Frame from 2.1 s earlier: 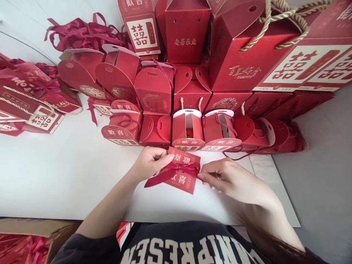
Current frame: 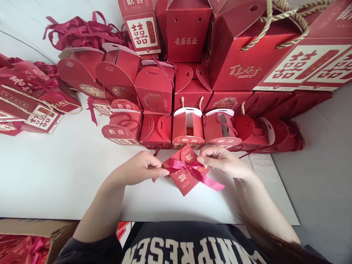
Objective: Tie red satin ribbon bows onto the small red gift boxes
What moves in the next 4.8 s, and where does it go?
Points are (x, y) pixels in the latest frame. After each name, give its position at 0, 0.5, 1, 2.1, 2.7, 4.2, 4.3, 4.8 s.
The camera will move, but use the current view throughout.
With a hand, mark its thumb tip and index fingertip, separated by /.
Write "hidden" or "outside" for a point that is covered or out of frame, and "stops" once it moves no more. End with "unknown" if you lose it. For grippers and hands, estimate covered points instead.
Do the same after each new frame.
small red gift box with bow: (185, 171) (187, 171) (186, 175) (182, 169) (181, 169) (185, 178) stops
red satin ribbon bow: (186, 166) (186, 167) (185, 172) (179, 166) (178, 166) (187, 175) stops
left hand: (169, 172)/(154, 182) (169, 163)/(172, 154) (174, 166)/(165, 174) (168, 162)/(159, 169) (170, 161)/(158, 174) (164, 162)/(176, 159) (165, 161)/(175, 159) (177, 171)/(183, 169)
right hand: (198, 159)/(207, 169) (201, 159)/(205, 166) (197, 168)/(203, 176) (210, 167)/(207, 161) (200, 165)/(212, 179) (200, 202)/(208, 192) (201, 195)/(207, 194) (203, 198)/(210, 197)

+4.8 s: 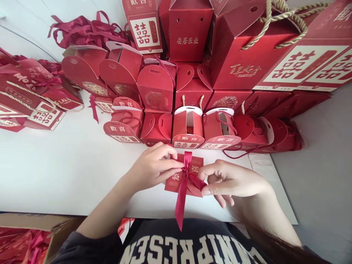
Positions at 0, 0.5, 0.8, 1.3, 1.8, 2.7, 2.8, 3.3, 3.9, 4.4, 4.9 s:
small red gift box with bow: (184, 175) (184, 175) (183, 175) (183, 174) (185, 167) (186, 169) (186, 169) (186, 166) (185, 166) stops
red satin ribbon bow: (186, 172) (183, 171) (180, 170) (182, 169) (184, 163) stops
left hand: (176, 168)/(183, 166) (177, 164)/(163, 170) (174, 166)/(158, 172) (172, 178)/(155, 183) (172, 169)/(163, 171) (168, 176)/(158, 180) (169, 175)/(163, 181) (175, 177)/(168, 183) (173, 179)/(161, 182) (172, 179)/(153, 179) (187, 162)/(184, 156)
right hand: (202, 194)/(209, 193) (198, 177)/(207, 187) (195, 169)/(205, 181) (194, 168)/(204, 176) (196, 160)/(205, 169) (195, 157)/(211, 165) (196, 156)/(210, 166) (195, 159)/(207, 166) (193, 156)/(209, 163) (195, 152)/(207, 164) (194, 154)/(205, 162)

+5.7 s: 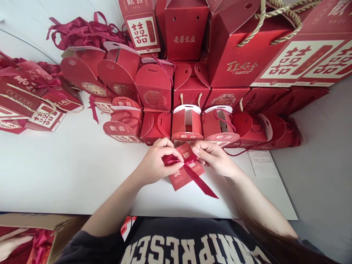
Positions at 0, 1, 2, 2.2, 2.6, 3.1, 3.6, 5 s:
small red gift box with bow: (184, 167) (182, 170) (174, 167) (175, 168) (177, 169) (177, 170) (178, 170) (181, 165)
red satin ribbon bow: (184, 163) (179, 166) (175, 160) (176, 161) (177, 162) (177, 164) (177, 164) (178, 159)
left hand: (181, 163)/(183, 162) (172, 161)/(161, 168) (175, 163)/(152, 160) (176, 162)/(153, 161) (175, 162)/(154, 163) (178, 168)/(157, 165) (175, 170)/(153, 164) (174, 169)/(157, 161)
right hand: (193, 149)/(201, 159) (203, 154)/(205, 157) (193, 197)/(187, 206) (195, 202)/(190, 211) (192, 159)/(192, 149) (190, 158)/(185, 156) (193, 156)/(189, 155) (196, 152)/(197, 159)

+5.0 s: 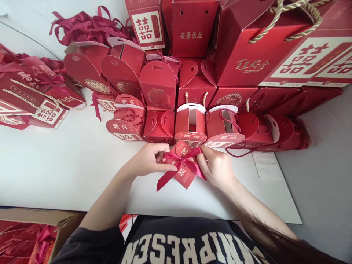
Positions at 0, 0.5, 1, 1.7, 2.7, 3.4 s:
red satin ribbon bow: (181, 159) (180, 159) (180, 160) (179, 157) (179, 159) outside
left hand: (177, 169)/(159, 160) (177, 171)/(161, 163) (176, 170)/(162, 163) (176, 171)/(160, 161) (172, 154)/(159, 162) (157, 158)/(159, 142)
right hand: (200, 152)/(200, 159) (199, 152)/(199, 160) (200, 153)/(199, 161) (199, 152)/(199, 161) (202, 179)/(211, 189) (207, 171)/(198, 166)

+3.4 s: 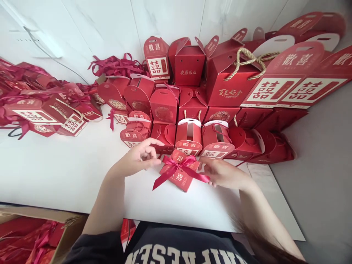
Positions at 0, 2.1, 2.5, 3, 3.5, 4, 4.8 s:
small red gift box with rounded flaps: (136, 134) (136, 134) (134, 132) (126, 141) (127, 128) stops
long red satin ribbon: hidden hidden hidden hidden hidden (168, 125) (177, 143)
left hand: (161, 160)/(163, 148) (66, 110)/(60, 108) (136, 139)/(135, 135) (127, 131)/(125, 131) unknown
right hand: (205, 177)/(197, 172) (185, 187)/(181, 187) (186, 184)/(182, 185) (184, 182)/(183, 185) (183, 179)/(184, 182) (185, 169)/(182, 172) (191, 136)/(193, 147)

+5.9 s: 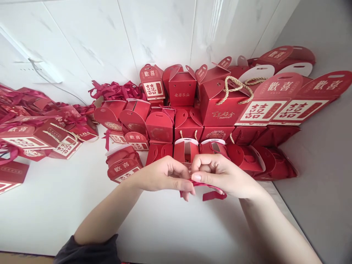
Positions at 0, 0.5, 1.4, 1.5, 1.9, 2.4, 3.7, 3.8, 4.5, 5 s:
small red gift box with rounded flaps: (124, 165) (124, 165) (124, 165) (124, 165) (124, 165) (124, 165) (124, 165) (124, 165) (126, 170) (129, 177)
long red satin ribbon: (199, 186) (183, 178) (171, 165) (172, 164) (202, 170) (217, 177) (203, 165) (203, 166) (219, 187) (192, 190)
left hand: (196, 187)/(195, 195) (190, 166)/(188, 178) (169, 142)/(176, 142) (171, 141)/(180, 141) (181, 164)/(177, 178) (191, 228)/(186, 228) (201, 195)/(196, 195) (199, 205)/(192, 206) (143, 175)/(146, 162) (127, 176)/(127, 159)
right hand: (192, 176)/(199, 182) (194, 176)/(185, 160) (184, 164)/(194, 175) (183, 170)/(191, 182) (204, 172)/(184, 185) (293, 154)/(258, 154) (225, 140)/(209, 136) (221, 142)/(211, 134) (222, 149)/(223, 143) (205, 172)/(207, 177)

